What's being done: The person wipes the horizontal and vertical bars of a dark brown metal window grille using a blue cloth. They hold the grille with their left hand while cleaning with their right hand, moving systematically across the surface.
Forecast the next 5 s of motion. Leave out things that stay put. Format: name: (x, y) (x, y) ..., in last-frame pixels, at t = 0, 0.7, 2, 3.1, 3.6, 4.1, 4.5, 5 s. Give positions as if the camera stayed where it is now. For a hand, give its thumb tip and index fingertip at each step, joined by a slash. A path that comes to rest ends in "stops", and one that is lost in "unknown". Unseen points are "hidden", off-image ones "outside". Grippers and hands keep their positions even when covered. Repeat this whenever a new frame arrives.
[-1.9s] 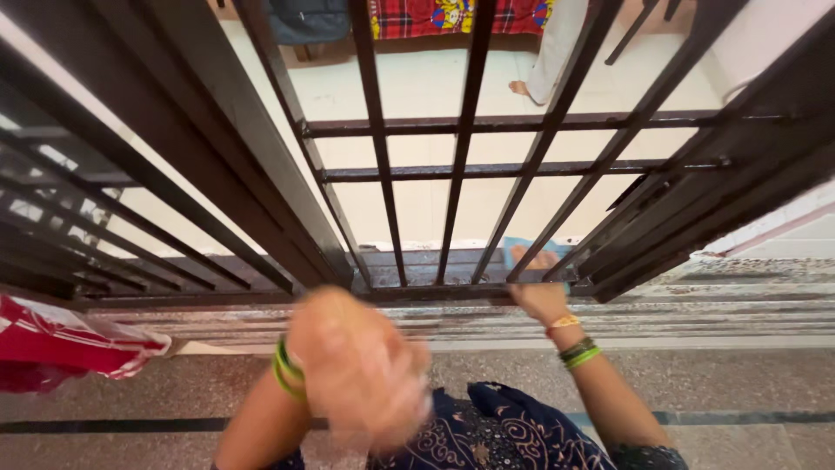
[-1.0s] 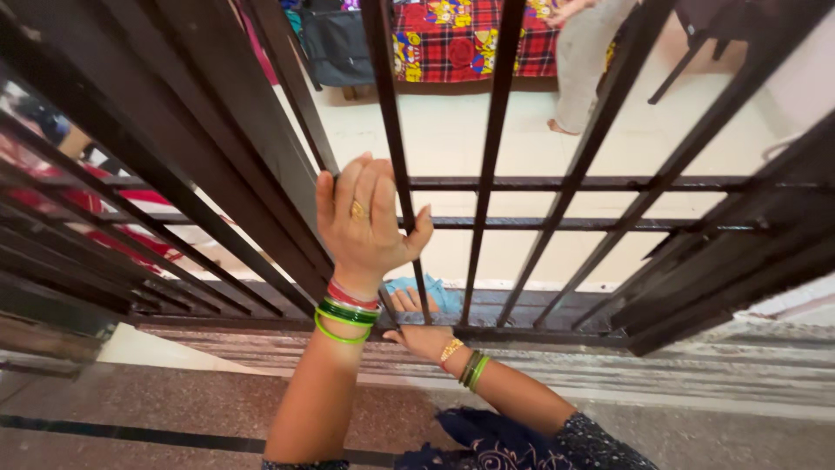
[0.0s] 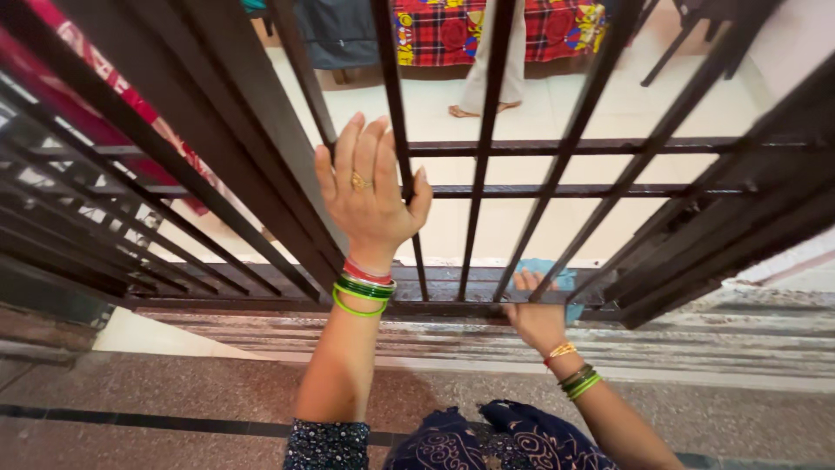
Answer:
blue cloth: (545, 285) (429, 281) (448, 279) (422, 279) (551, 289) (655, 345) (619, 301) (621, 306)
right hand: (509, 304)/(519, 275) (405, 324)/(407, 282) (434, 319)/(431, 278) (409, 316)/(397, 280) (537, 315)/(530, 280) (688, 358)/(674, 348) (610, 328)/(614, 302) (606, 332)/(614, 302)

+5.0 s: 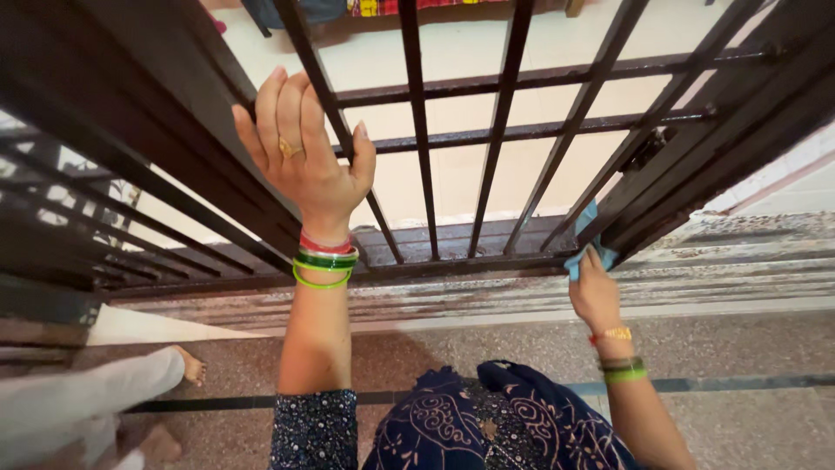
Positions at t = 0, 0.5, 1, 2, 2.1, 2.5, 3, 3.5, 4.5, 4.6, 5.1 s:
blue cloth: (588, 251) (589, 244) (601, 282) (566, 242) (562, 232) (546, 287) (525, 246) (526, 244) (490, 254) (490, 248) (473, 310)
right hand: (576, 277)/(581, 248) (576, 273)/(586, 244) (605, 288)/(621, 278) (551, 275)/(557, 240) (548, 268)/(555, 229) (555, 290)/(552, 278) (519, 274)/(521, 242) (522, 275)/(521, 242) (491, 294)/(488, 257) (488, 282)/(490, 250) (490, 302)/(481, 291)

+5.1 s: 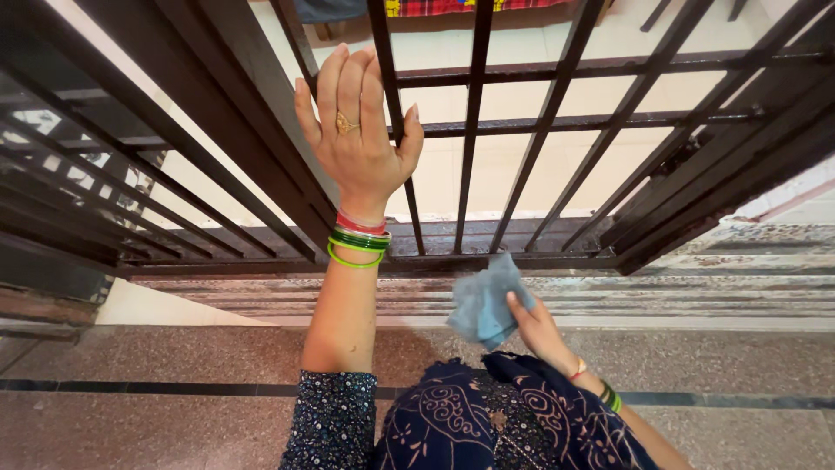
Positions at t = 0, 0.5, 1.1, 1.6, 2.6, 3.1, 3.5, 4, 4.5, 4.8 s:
blue cloth: (489, 302) (477, 238) (477, 238) (484, 244) (457, 287) (402, 246) (394, 233) (393, 231) (434, 268) (445, 260)
left hand: (408, 97)/(375, 56) (410, 95)/(376, 55) (413, 98)/(379, 58) (416, 100)/(380, 62) (450, 312)/(457, 296) (416, 275)/(410, 243) (416, 260)/(405, 233) (412, 257)/(403, 231) (455, 293)/(440, 264) (460, 288)/(449, 254)
right hand: (506, 294)/(497, 284) (471, 265)/(470, 235) (474, 271)/(469, 241) (481, 279)/(477, 250) (484, 332)/(454, 285) (617, 195)/(698, 167) (602, 189)/(617, 175) (599, 190)/(614, 176) (602, 191)/(616, 178) (601, 191)/(611, 184)

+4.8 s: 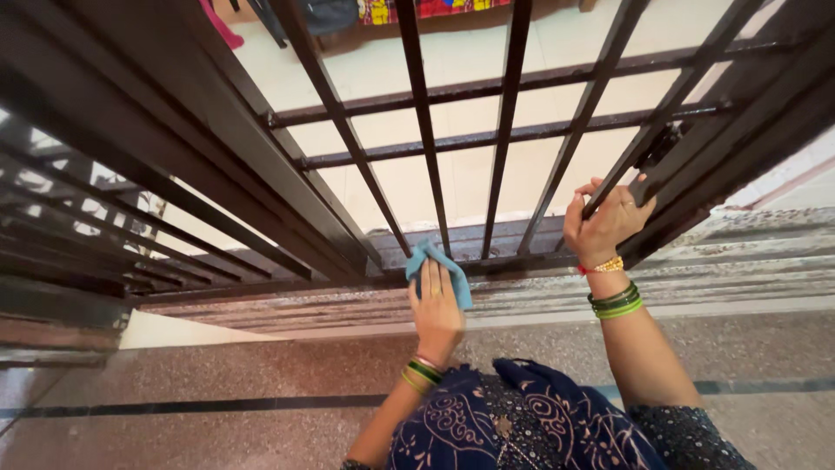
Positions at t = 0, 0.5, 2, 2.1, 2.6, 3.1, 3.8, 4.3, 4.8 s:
blue cloth: (437, 270) (436, 267) (475, 271) (473, 272) (303, 306) (361, 264) (367, 276) (406, 286) (419, 253)
left hand: (454, 297)/(441, 264) (444, 292)/(435, 256) (472, 287)/(470, 263) (472, 290)/(472, 265) (338, 319)/(317, 303) (377, 282)/(370, 263) (379, 290)/(374, 268) (420, 307)/(415, 288) (450, 272)/(433, 257)

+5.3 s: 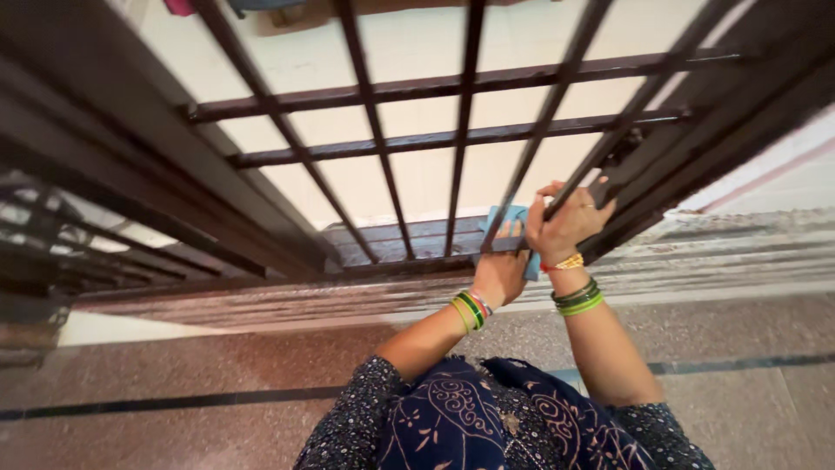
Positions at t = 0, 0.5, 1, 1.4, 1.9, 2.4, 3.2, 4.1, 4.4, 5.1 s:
blue cloth: (509, 235) (468, 246) (425, 241) (509, 224) (414, 240) (379, 246) (489, 229) (366, 250) (371, 249) (487, 225)
left hand: (522, 270)/(525, 237) (501, 301)/(482, 242) (443, 255)/(432, 231) (536, 248)/(540, 226) (437, 254)/(426, 231) (410, 255)/(392, 234) (529, 258)/(518, 224) (404, 263)/(385, 239) (411, 262)/(391, 238) (519, 258)/(516, 227)

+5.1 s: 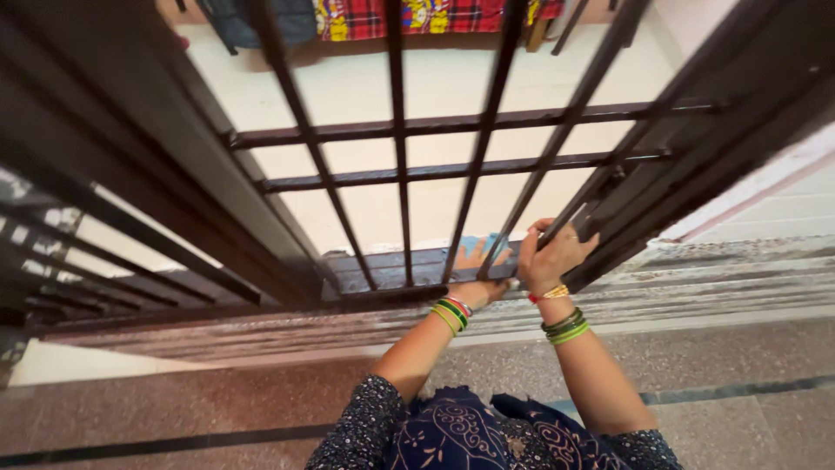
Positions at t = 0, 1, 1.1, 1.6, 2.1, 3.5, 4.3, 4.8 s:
blue cloth: (481, 252) (429, 270) (427, 272) (419, 275) (462, 275) (475, 269) (367, 274) (366, 278)
left hand: (513, 284)/(509, 253) (461, 305)/(456, 258) (460, 310)/(452, 267) (377, 274)/(382, 263) (363, 185)/(338, 131) (339, 174)/(333, 129) (341, 174)/(348, 129) (346, 171)/(345, 129)
right hand: (534, 228)/(540, 227) (526, 234)/(538, 222) (516, 255)/(537, 238) (411, 318)/(421, 285) (453, 302)/(471, 266) (460, 295)/(471, 257) (359, 310)/(358, 269) (370, 307)/(360, 273)

